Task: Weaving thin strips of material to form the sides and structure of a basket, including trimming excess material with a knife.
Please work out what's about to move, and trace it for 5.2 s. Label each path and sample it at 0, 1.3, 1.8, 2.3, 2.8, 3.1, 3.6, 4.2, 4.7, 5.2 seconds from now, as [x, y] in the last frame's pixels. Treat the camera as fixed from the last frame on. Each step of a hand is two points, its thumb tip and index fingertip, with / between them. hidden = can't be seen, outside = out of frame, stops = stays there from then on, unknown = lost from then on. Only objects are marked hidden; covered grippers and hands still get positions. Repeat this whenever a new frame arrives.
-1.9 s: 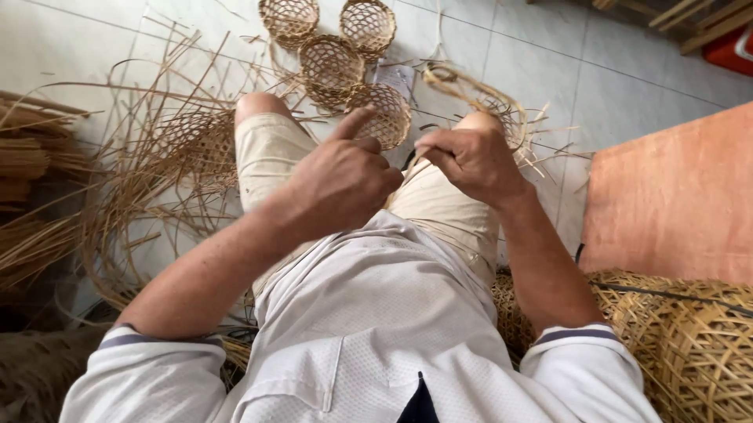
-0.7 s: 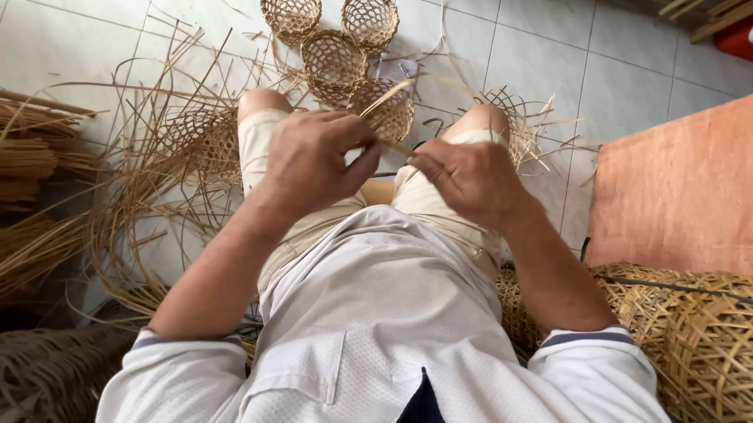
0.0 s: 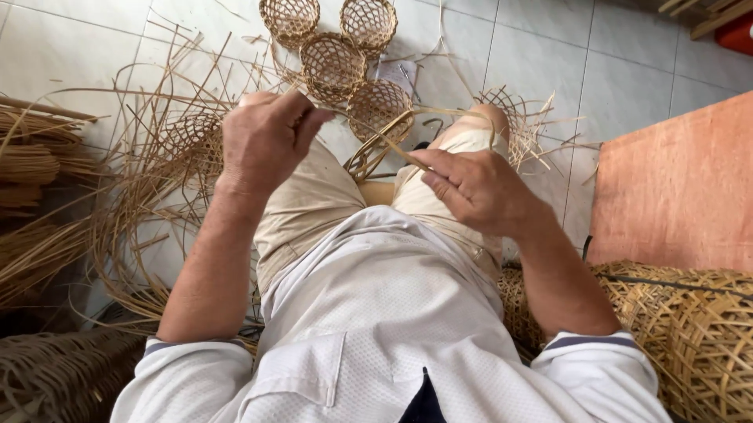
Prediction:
long coiled bamboo strip: [386, 141] [404, 154] [438, 99] [442, 66] [369, 152] [362, 123] [401, 127] [357, 169] [357, 150] [362, 166]
left hand: [323, 112]/[308, 117] [291, 183]/[311, 161] [211, 172]/[217, 163] [240, 191]/[242, 179] [249, 197]/[249, 187] [237, 158]/[250, 146] [284, 183]/[288, 137] [294, 211]/[312, 190] [301, 244]/[307, 219] [298, 194]/[302, 184]
right hand: [423, 174]/[413, 163] [444, 110]/[438, 105] [427, 136]/[430, 146] [428, 96]/[431, 105] [396, 140]/[403, 146] [401, 126]/[405, 130] [361, 182]/[360, 179] [376, 159]/[399, 166] [382, 136]/[393, 142] [391, 153]/[406, 163]

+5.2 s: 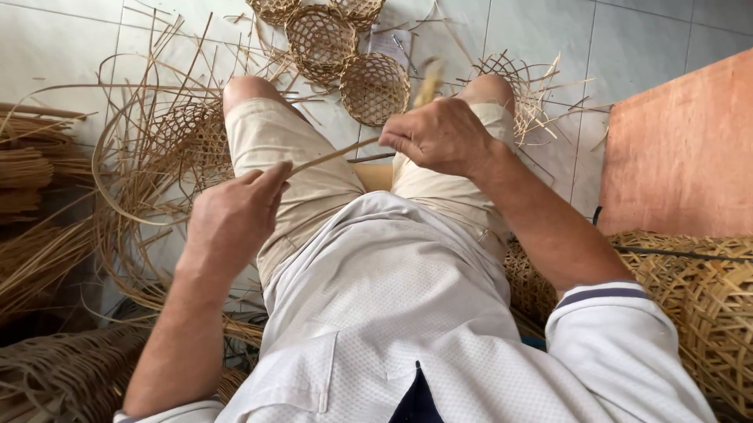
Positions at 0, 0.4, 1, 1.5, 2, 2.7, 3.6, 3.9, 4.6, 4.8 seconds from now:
long coiled bamboo strip: [351, 148] [344, 168] [356, 154] [345, 145] [350, 145] [371, 166] [274, 50] [278, 22] [317, 18] [310, 6]
small open-weave bamboo basket: [374, 88] [374, 88] [374, 88] [374, 88] [374, 88] [374, 88] [374, 88] [374, 88] [366, 76] [348, 62]
left hand: [286, 183]/[290, 172] [252, 206]/[262, 191] [326, 168]/[316, 169] [288, 187]/[294, 177] [315, 171]/[322, 160] [281, 182]/[298, 175] [220, 90]/[224, 86] [219, 81]/[222, 62] [261, 50]/[266, 41] [258, 42]/[265, 31]
right hand: [381, 132]/[398, 141] [394, 152]/[415, 155] [379, 150]/[396, 149] [393, 135]/[405, 137] [380, 132]/[388, 137] [464, 179]/[451, 176] [344, 7]/outside [399, 30]/[415, 33] [399, 81]/[402, 73] [389, 55]/[390, 48]

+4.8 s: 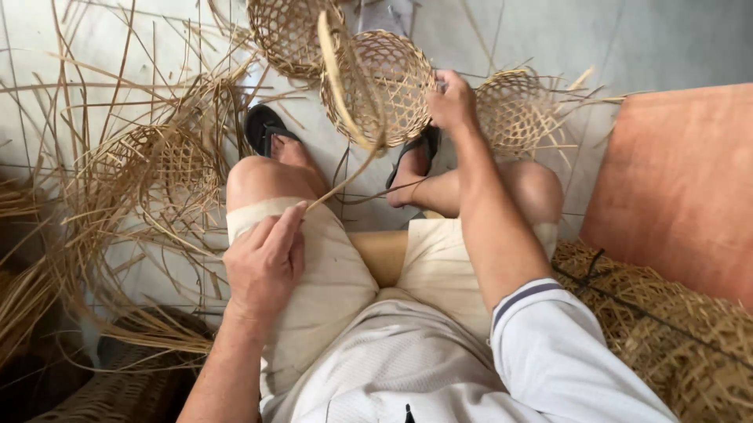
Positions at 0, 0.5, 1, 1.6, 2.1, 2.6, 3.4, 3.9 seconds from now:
long coiled bamboo strip: [367, 159] [466, 323] [536, 307] [553, 327] [500, 292] [495, 328] [405, 295] [401, 292]
small open-weave bamboo basket: [379, 89] [418, 259] [427, 285] [427, 285] [427, 285] [427, 285] [429, 245] [434, 243]
left hand: [299, 222]/[307, 203] [379, 341]/[396, 332] [422, 356]/[436, 344] [365, 317]/[367, 300] [339, 333]/[341, 325] [380, 309]/[389, 305] [323, 420]/[326, 400] outside
right hand: [434, 97]/[435, 79] [474, 229]/[477, 225] [552, 320]/[551, 259] outside [740, 280]/[730, 239] [611, 265]/[602, 228] [527, 215]/[556, 186] [535, 224]/[568, 192]

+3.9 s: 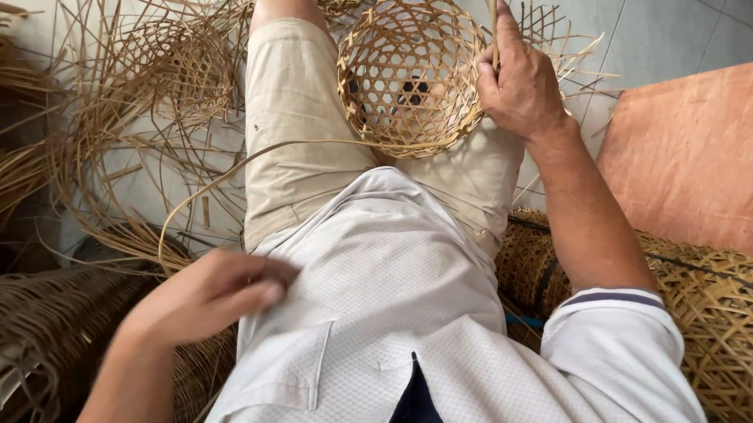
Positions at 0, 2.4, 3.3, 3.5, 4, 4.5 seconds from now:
long coiled bamboo strip: [388, 146] [464, 142] [467, 146] [472, 143] stops
small open-weave bamboo basket: [414, 78] [421, 95] [419, 104] [421, 104] stops
left hand: [260, 287]/[277, 284] outside [426, 46]/[439, 54] [404, 51]/[406, 57] [410, 42]/[413, 45] [425, 60]/[428, 48]
right hand: [491, 66]/outside [523, 56]/outside [534, 23]/outside [519, 31]/[514, 18] [509, 71]/[517, 61] [484, 69]/[496, 64]

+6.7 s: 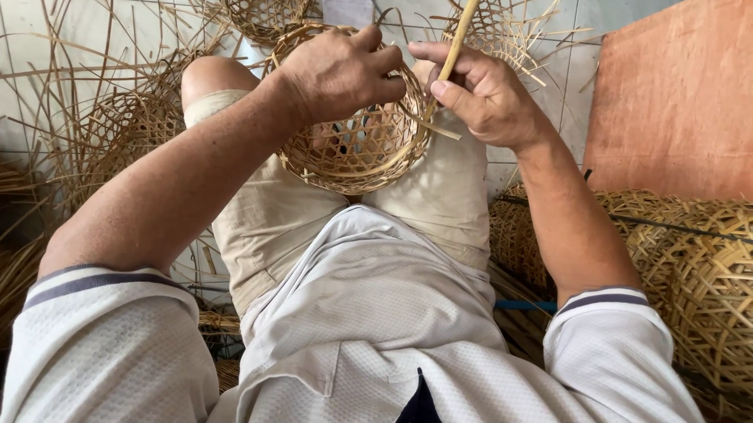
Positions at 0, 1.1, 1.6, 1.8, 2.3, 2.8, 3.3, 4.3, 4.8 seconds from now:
long coiled bamboo strip: [445, 73] [453, 66] [444, 64] [431, 58] [433, 58] [431, 61] [428, 121] [402, 90] [379, 61]
small open-weave bamboo basket: [349, 118] [344, 102] [348, 103] [346, 107] [341, 105] [342, 104] [346, 119] [346, 98] [340, 141]
left hand: [379, 80]/[383, 77] [417, 106]/[411, 113] [397, 95]/[409, 75] [413, 95]/[422, 78] [418, 92]/[412, 82] [418, 101]/[414, 77] [418, 86]/[423, 63] unknown
right hand: [437, 91]/[415, 52] [441, 110]/[433, 87] [436, 88]/[417, 76] [424, 95]/[416, 87] [429, 70]/[426, 72] [434, 76]/[424, 75] [423, 89]/[426, 89] [419, 93]/[406, 73] outside

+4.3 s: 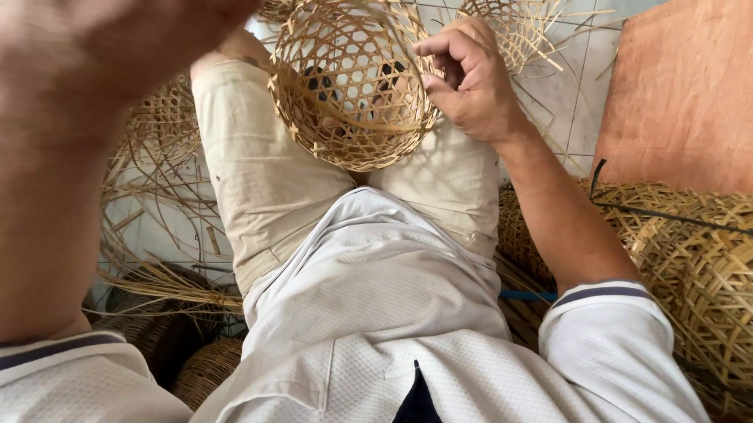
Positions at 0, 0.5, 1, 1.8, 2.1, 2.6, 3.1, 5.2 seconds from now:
long coiled bamboo strip: [416, 72] [395, 37] outside [166, 60] [179, 47] hidden hidden [258, 220]
small open-weave bamboo basket: [355, 80] [344, 122] stops
right hand: [430, 79]/[418, 58] outside outside/[237, 0] [213, 80]/[224, 87] [230, 95]/[242, 77] unknown

